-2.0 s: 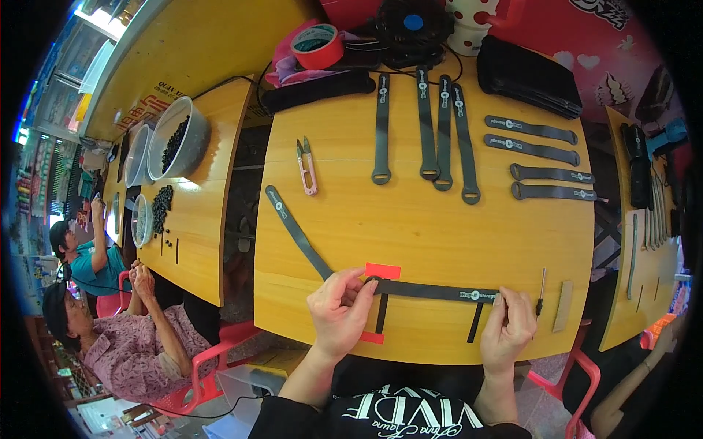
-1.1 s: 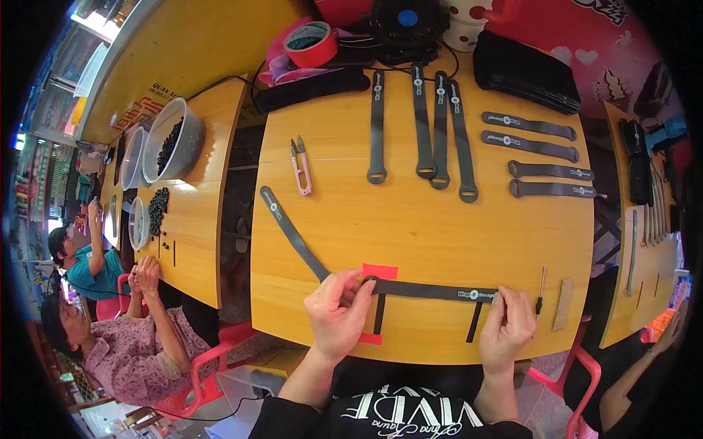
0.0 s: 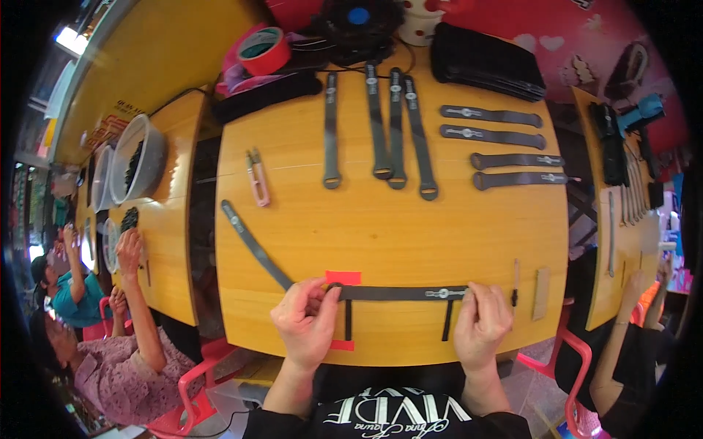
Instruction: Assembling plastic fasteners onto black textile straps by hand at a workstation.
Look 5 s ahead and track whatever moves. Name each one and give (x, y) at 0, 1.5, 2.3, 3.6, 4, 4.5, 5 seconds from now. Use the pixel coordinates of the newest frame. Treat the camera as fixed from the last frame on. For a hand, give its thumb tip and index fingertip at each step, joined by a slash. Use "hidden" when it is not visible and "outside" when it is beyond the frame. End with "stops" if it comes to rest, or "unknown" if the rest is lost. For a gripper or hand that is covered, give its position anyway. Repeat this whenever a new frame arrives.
dark gray strap with white logo: (402, 293) (399, 293) (401, 290) (406, 279) (403, 284) (397, 290) (397, 290)
dark gray strap with white logo: (254, 247) (254, 247) (254, 247) (254, 247) (254, 247) (259, 241) (234, 242)
left hand: (333, 289)/(324, 282) (333, 289)/(323, 284) (332, 288)/(327, 283) (359, 312)/(357, 288) (357, 314)/(353, 292) (292, 267)/(269, 269) (248, 281)/(236, 280)
right hand: (470, 294)/(472, 285) (467, 295)/(469, 286) (468, 288)/(468, 283) (428, 313)/(458, 284) (452, 308)/(470, 286) (453, 304)/(468, 291) (456, 303)/(469, 291)

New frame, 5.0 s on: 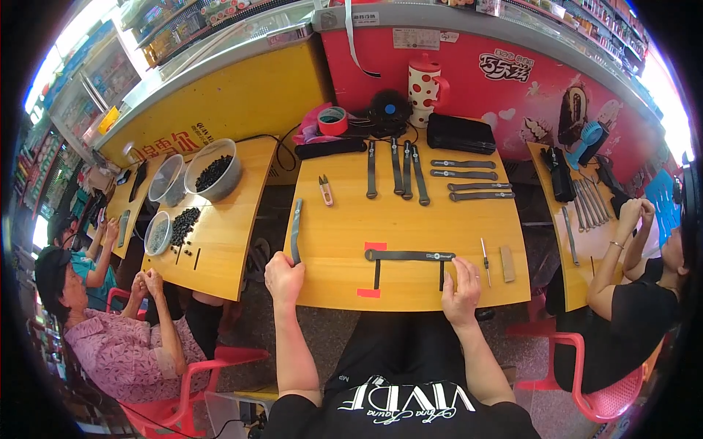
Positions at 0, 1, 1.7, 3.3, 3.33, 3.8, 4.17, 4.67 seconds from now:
dark gray strap with white logo: (295, 236) (422, 282) (412, 266) stops
left hand: (299, 266)/(289, 265) (378, 284)/(379, 275) (363, 264)/(362, 264) stops
right hand: (449, 275)/(456, 261) (458, 285)/(460, 280) (457, 275)/(459, 267) (456, 269)/(456, 263) stops

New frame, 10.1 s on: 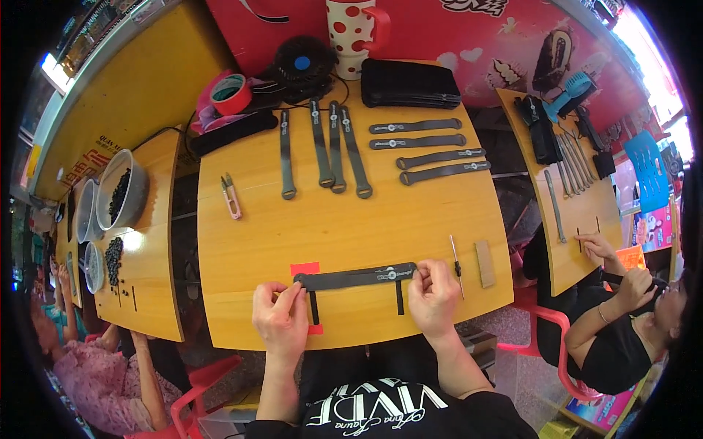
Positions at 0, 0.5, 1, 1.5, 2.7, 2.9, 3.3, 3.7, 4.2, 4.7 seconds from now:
left hand: (300, 294)/(297, 287) (323, 302)/(322, 288) (339, 310)/(333, 293) (341, 310)/(333, 292) (322, 319)/(307, 289) stops
right hand: (419, 272)/(420, 267) (414, 274)/(417, 268) (416, 275)/(418, 268) (416, 274)/(419, 268) (361, 325)/(365, 290) (322, 351)/(321, 300) (340, 347)/(347, 293) (387, 330)/(404, 280) (398, 314)/(419, 274) (411, 289)/(415, 270)

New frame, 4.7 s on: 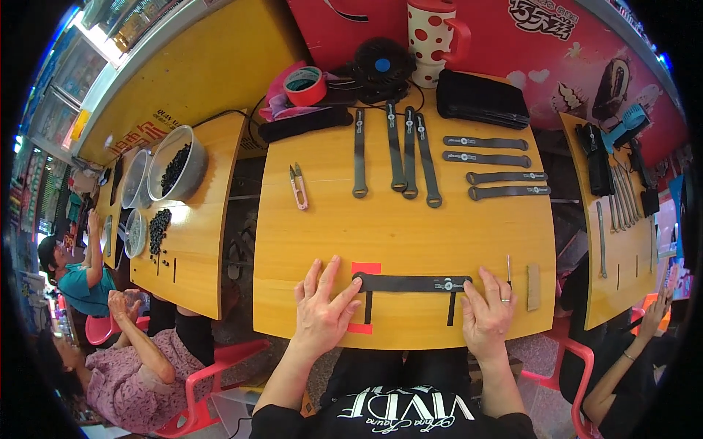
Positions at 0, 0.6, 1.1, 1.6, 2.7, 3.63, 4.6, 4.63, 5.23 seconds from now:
dark gray strap with white logo: (359, 153) (361, 153) (358, 171) (404, 335) (425, 348) (415, 298) (416, 293) stops
left hand: (353, 304)/(358, 282) (368, 193)/(348, 188) (355, 210)/(338, 208) (359, 361)/(357, 356) (370, 348)/(369, 345) (356, 296)/(358, 294) (349, 294)/(353, 292) stops
right hand: (464, 303)/(471, 285) (462, 301)/(469, 285) (464, 299)/(470, 283) (437, 366)/(432, 344) (473, 344)/(471, 340) (474, 302)/(479, 287) (470, 296)/(480, 286) stops

